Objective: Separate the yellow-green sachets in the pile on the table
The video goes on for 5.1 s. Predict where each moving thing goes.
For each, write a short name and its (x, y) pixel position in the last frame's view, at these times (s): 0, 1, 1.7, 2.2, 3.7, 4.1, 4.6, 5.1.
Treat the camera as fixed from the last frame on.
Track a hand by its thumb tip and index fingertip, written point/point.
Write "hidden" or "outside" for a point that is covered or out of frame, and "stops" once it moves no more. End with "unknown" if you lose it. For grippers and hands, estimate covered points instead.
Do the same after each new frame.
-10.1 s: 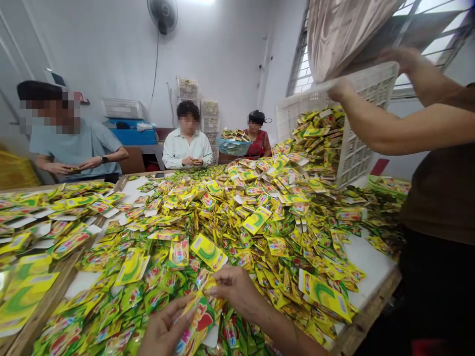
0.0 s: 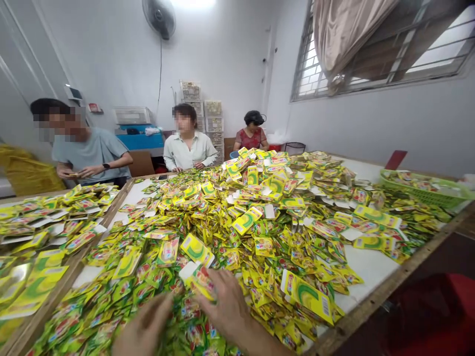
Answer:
yellow-green carton: (200, 281) (198, 327) (200, 338) (193, 333) (199, 332) (196, 333) (191, 340) (194, 336)
small yellow sachet: hidden (222, 292) (215, 302) (210, 295) hidden hidden hidden hidden
right hand: (198, 301)/(201, 277) (221, 282)/(221, 276) (217, 309)/(214, 308) (209, 304)/(209, 288) (219, 309)/(231, 302) (206, 300)/(218, 299) (210, 320)/(222, 304) (213, 303)/(214, 299)

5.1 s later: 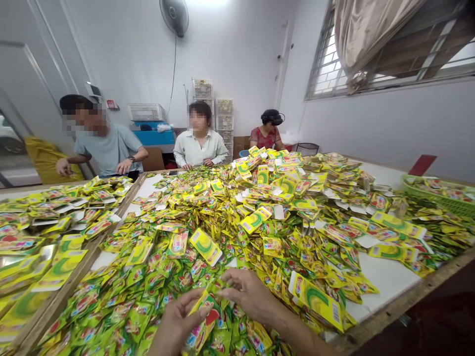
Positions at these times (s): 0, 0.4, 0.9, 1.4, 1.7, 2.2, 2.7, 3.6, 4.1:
yellow-green carton: (316, 300) (316, 300) (274, 298) (234, 296) (211, 294) (206, 300) (209, 299) (215, 315) (208, 314)
right hand: (219, 295)/(220, 292) (207, 310)/(215, 326) (244, 299)/(241, 281) unknown

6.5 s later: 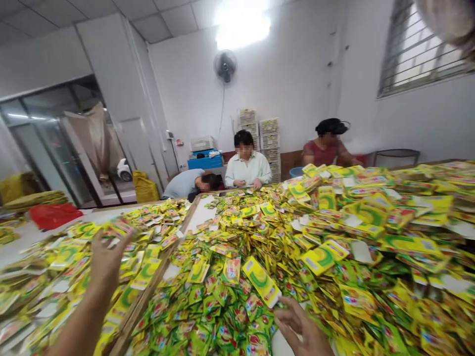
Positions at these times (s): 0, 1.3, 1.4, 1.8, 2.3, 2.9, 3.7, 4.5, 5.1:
yellow-green carton: (261, 281) (249, 338) (252, 344) outside outside outside outside hidden hidden
yellow-green carton: (324, 256) (324, 256) (324, 256) (324, 256) (324, 256) (324, 256) (324, 256) (324, 256) (315, 249)
small yellow sachet: hidden (293, 312) (302, 340) (280, 318) (280, 341) (274, 337) (270, 342) hidden hidden

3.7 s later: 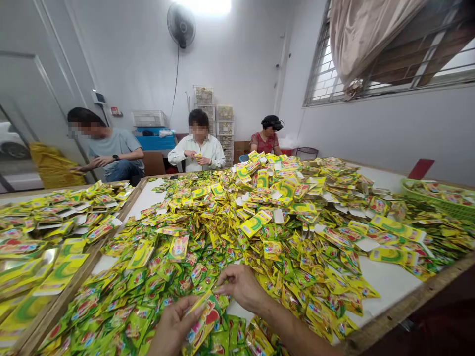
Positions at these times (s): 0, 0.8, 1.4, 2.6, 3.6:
yellow-green carton: (256, 223) (256, 223) (249, 217) (219, 324) (192, 307)
right hand: (213, 294)/(216, 289) (211, 297)/(209, 276) (253, 224)/(246, 221) (236, 317)/(236, 304) (236, 324)/(226, 297)

